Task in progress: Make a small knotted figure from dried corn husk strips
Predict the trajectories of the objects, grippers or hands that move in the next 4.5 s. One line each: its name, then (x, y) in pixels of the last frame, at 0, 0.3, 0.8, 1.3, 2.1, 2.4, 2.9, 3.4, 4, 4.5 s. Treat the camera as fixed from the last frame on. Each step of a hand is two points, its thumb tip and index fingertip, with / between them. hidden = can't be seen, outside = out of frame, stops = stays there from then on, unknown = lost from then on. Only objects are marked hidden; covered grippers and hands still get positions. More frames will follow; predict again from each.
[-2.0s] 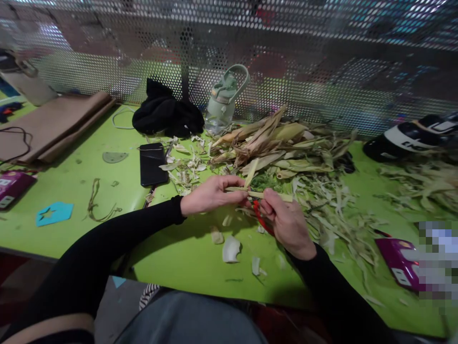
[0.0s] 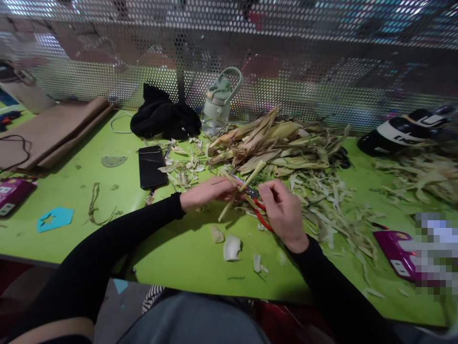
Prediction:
knotted corn husk strips: (240, 189) (242, 200) (250, 205) (255, 217) (245, 222) (245, 229) (240, 197) (241, 190) (241, 193) (243, 199)
left hand: (241, 185)/(246, 194) (247, 210)/(240, 212) (252, 217)/(243, 219) (247, 229)/(263, 232) (249, 220)/(238, 230) (251, 225)/(238, 236) (235, 199)/(247, 211) (240, 195)/(254, 190) (240, 198)/(249, 192) (238, 204)/(241, 202)
right hand: (257, 186)/(258, 199) (242, 192)/(237, 191) (252, 185)/(253, 197) (265, 193)/(267, 209) (252, 195)/(263, 209) (251, 197)/(264, 211) (280, 176)/(266, 186) (234, 205)/(241, 213) (237, 200)/(241, 210) (238, 206)/(250, 222)

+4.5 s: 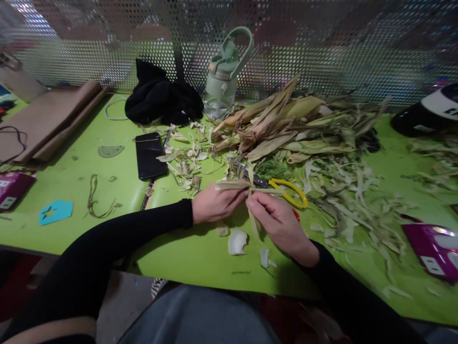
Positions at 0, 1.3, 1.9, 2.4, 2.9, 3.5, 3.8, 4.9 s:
knotted corn husk strips: (251, 189) (252, 177) (249, 182) (247, 193) (238, 182) (245, 184) (247, 188) (253, 204)
left hand: (246, 196)/(249, 192) (253, 181)/(254, 176) (256, 178)/(258, 189) (256, 189)/(258, 199) (245, 180)/(248, 187) (245, 185)/(250, 188) (257, 183)/(261, 191) (261, 209)/(252, 214)
right hand: (246, 198)/(259, 215) (255, 184)/(259, 200) (263, 178)/(260, 178) (254, 184)/(250, 186) (246, 190)/(250, 195) (246, 201)/(234, 195) (245, 212)/(228, 207) (246, 187)/(246, 193)

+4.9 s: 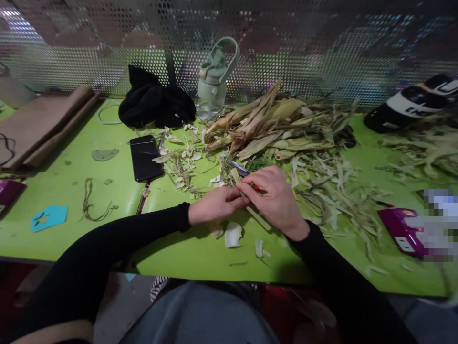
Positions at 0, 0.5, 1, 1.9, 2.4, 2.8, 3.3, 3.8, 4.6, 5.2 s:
knotted corn husk strips: (246, 198) (242, 180) (234, 169) (238, 179) (233, 169) (234, 182) (239, 182) (242, 177) (241, 183) (239, 192)
left hand: (253, 202)/(245, 209) (244, 173)/(251, 182) (232, 174)/(241, 170) (245, 182)/(246, 185) (238, 171)/(238, 171) (237, 186)/(236, 187) (246, 195)/(245, 194) (248, 183)/(253, 183) (242, 185)/(242, 197) (244, 199)/(244, 211)
right hand: (238, 182)/(239, 189) (258, 169)/(255, 163) (240, 190)/(228, 187) (247, 179)/(246, 178) (245, 179)/(247, 174) (239, 189)/(232, 183) (241, 182)/(244, 186) (247, 177)/(244, 175) (246, 182)/(240, 175) (242, 190)/(231, 181)

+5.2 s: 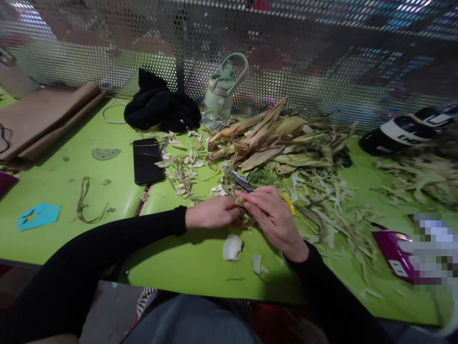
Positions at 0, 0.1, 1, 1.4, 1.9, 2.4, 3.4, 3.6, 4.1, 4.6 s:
left hand: (245, 210)/(244, 223) (248, 213)/(248, 225) (241, 212)/(241, 224) (245, 211)/(244, 222) (244, 211)/(242, 221) (242, 195)/(244, 205) (250, 203)/(250, 206) (250, 205)/(246, 211) (244, 206)/(248, 209) (244, 205)/(242, 210)
right hand: (245, 202)/(234, 192) (247, 199)/(240, 189) (241, 203)/(228, 194) (242, 203)/(229, 194) (241, 203)/(234, 199) (249, 200)/(245, 201) (253, 199)/(248, 196) (252, 201)/(248, 199) (250, 202)/(246, 201) (250, 202)/(243, 202)

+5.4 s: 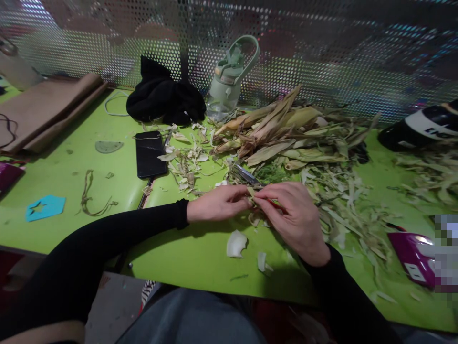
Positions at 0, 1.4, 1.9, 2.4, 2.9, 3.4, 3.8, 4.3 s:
knotted corn husk strips: (252, 196) (255, 207) (255, 194) (250, 192) (255, 201) (261, 202) (245, 175) (242, 171)
left hand: (254, 204)/(248, 208) (255, 202)/(262, 207) (252, 191)/(250, 200) (246, 191)/(244, 197) (247, 203)/(243, 204) (268, 213)/(247, 213) (254, 180)/(242, 183) (250, 172)/(243, 174)
right hand: (257, 196)/(255, 197) (259, 192)/(256, 195) (256, 169)/(257, 173) (249, 176)/(247, 181) (253, 173)/(250, 181) (265, 168)/(266, 165) (255, 182)/(255, 197) (250, 190)/(261, 208)

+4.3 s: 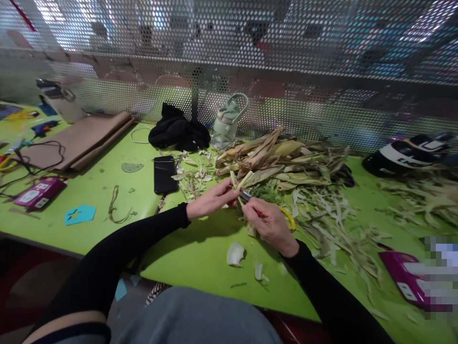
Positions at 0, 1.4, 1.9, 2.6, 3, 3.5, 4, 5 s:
knotted corn husk strips: (238, 189) (244, 212) (244, 215) (240, 193) (235, 190) (240, 195) (240, 200) (248, 209)
left hand: (243, 190)/(238, 192) (241, 217)/(242, 224) (251, 224)/(246, 229) (245, 196)/(249, 192) (236, 182)/(246, 189) (242, 202)/(243, 202) (234, 199)/(247, 201) (253, 215)/(256, 217)
right hand: (243, 204)/(253, 219) (241, 207)/(241, 208) (240, 201)/(240, 203) (235, 206)/(248, 221) (246, 193)/(243, 203) (246, 200)/(258, 217) (261, 187)/(254, 190) (252, 199)/(254, 214)

